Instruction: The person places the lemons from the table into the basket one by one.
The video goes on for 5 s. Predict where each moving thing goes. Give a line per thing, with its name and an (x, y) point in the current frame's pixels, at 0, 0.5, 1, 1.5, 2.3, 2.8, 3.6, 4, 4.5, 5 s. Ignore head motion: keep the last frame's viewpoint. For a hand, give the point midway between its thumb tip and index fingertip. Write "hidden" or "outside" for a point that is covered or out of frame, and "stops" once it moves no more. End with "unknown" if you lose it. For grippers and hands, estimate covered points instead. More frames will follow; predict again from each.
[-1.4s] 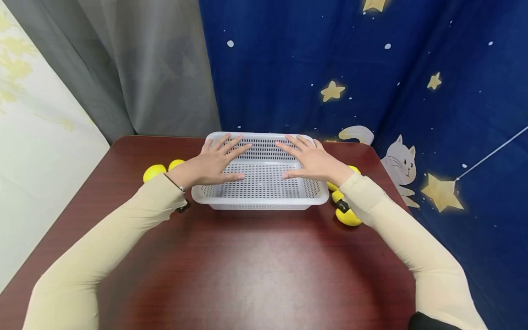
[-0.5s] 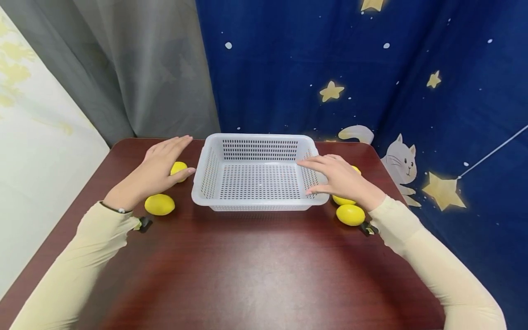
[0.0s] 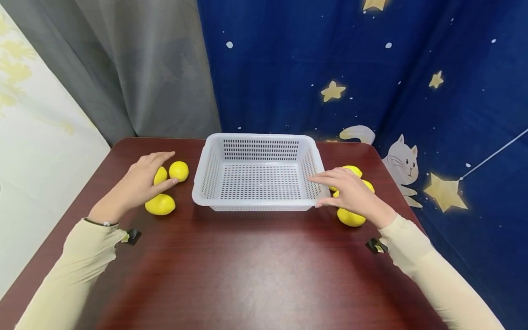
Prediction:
yellow lemon: (160, 204) (160, 204) (160, 204) (161, 204) (163, 204) (167, 199) (174, 169) (181, 163) (199, 154) (223, 151)
left hand: (170, 168) (165, 185) (163, 195) (161, 203) (162, 204) (165, 200) (172, 169) (177, 163) (197, 155) (221, 152)
right hand: (308, 194) (311, 201) stops

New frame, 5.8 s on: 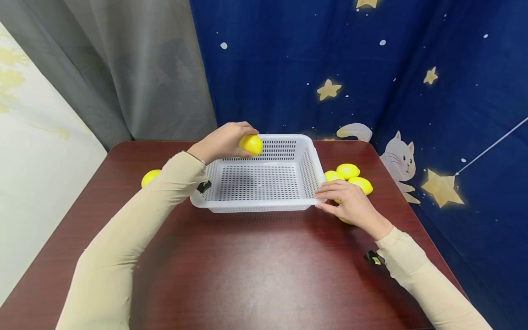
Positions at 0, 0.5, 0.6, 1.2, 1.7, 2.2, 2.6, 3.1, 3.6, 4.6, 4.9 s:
yellow lemon: (252, 144) (266, 145) (270, 145) (283, 148) (286, 153) (290, 156) (291, 158) (292, 161) (293, 164) stops
left hand: (251, 146) (265, 147) (268, 147) (281, 150) (284, 155) (287, 157) (288, 159) (289, 162) (289, 165) (292, 169) (288, 165)

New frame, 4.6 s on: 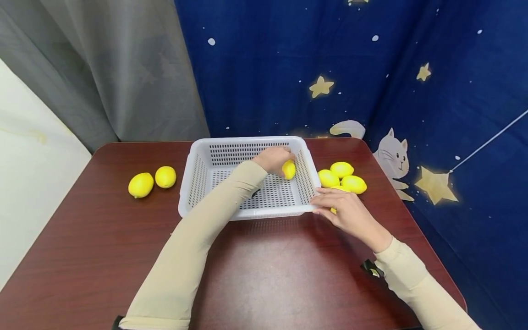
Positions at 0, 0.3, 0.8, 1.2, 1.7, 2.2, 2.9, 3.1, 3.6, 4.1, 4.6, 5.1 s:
left hand: (285, 169) (282, 165) (268, 152) (248, 144) (215, 140) (196, 142) (167, 160) (163, 166) (164, 177) (163, 177) (164, 177) (164, 172)

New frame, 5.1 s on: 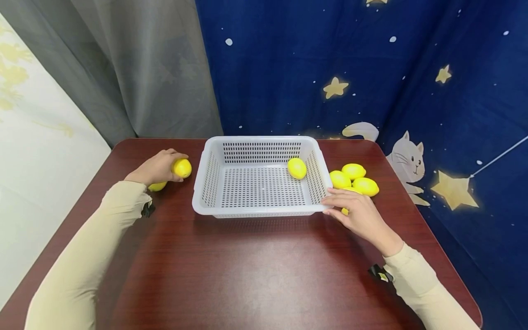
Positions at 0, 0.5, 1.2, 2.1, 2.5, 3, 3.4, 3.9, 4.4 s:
yellow lemon: (182, 168) (183, 151) (206, 139) (252, 144) (267, 149) (276, 156) (280, 162) (283, 169) (283, 169)
left hand: (179, 169) (181, 152) (204, 141) (251, 147) (264, 152) (274, 159) (277, 164) (279, 170) (280, 172)

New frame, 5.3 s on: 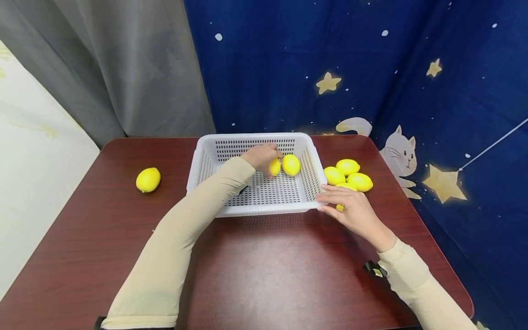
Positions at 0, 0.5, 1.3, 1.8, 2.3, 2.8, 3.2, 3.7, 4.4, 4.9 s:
left hand: (272, 169) (267, 160) (233, 142) (201, 138) (166, 152) (151, 168) (147, 174) (148, 179) (142, 179) (143, 179)

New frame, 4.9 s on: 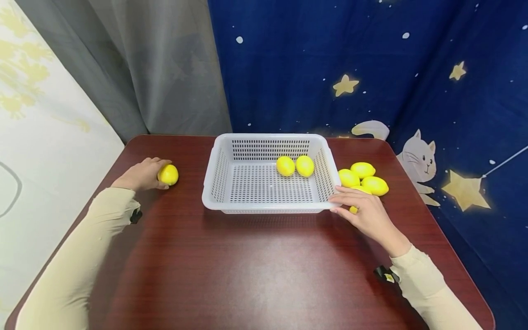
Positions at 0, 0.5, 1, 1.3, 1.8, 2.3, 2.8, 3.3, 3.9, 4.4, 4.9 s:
yellow lemon: (167, 174) (169, 174) (173, 156) (177, 145) (189, 141) (203, 139) (218, 137) (232, 137) (248, 138) (259, 144) (265, 151)
left hand: (163, 175) (164, 173) (169, 157) (173, 148) (183, 144) (198, 143) (212, 140) (227, 140) (244, 140) (253, 147) (259, 155)

